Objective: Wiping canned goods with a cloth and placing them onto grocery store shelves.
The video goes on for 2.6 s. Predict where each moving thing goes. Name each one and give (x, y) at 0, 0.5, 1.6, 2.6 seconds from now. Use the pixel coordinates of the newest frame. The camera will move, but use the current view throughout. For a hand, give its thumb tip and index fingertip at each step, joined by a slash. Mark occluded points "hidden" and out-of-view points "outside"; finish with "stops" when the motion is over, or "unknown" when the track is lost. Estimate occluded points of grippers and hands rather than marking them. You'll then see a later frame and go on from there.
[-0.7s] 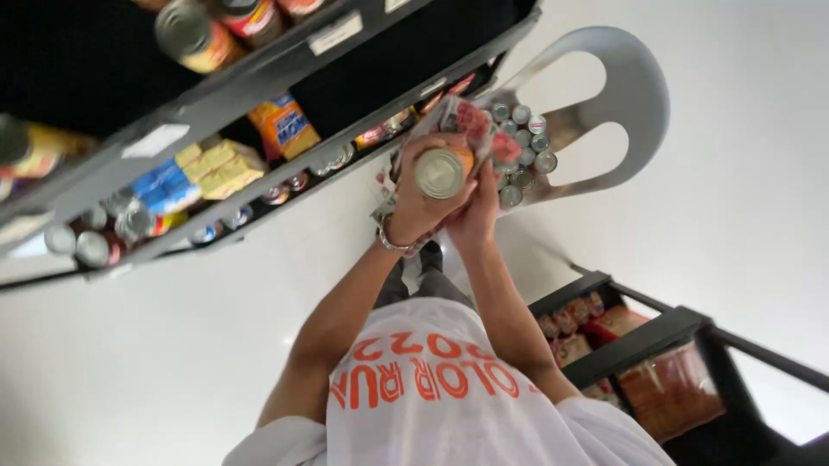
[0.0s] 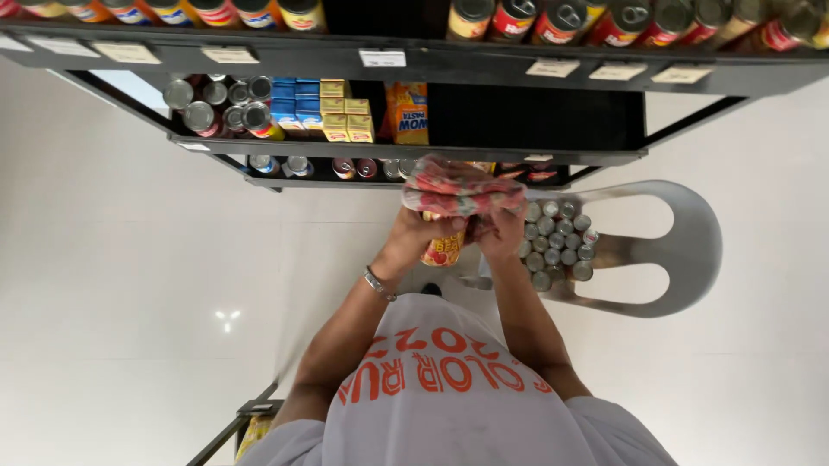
yellow and orange labeled can: (444, 241) (332, 141) (282, 186) (254, 223)
red floral cloth: (464, 190) (412, 154) (354, 165) (283, 144)
left hand: (462, 231)/(453, 202) (372, 170)/(319, 129) (324, 192)/(253, 154) (292, 255)/(239, 193)
right hand: (476, 228)/(488, 201) (404, 204)/(411, 186) (362, 214)/(348, 194) (339, 159)/(283, 147)

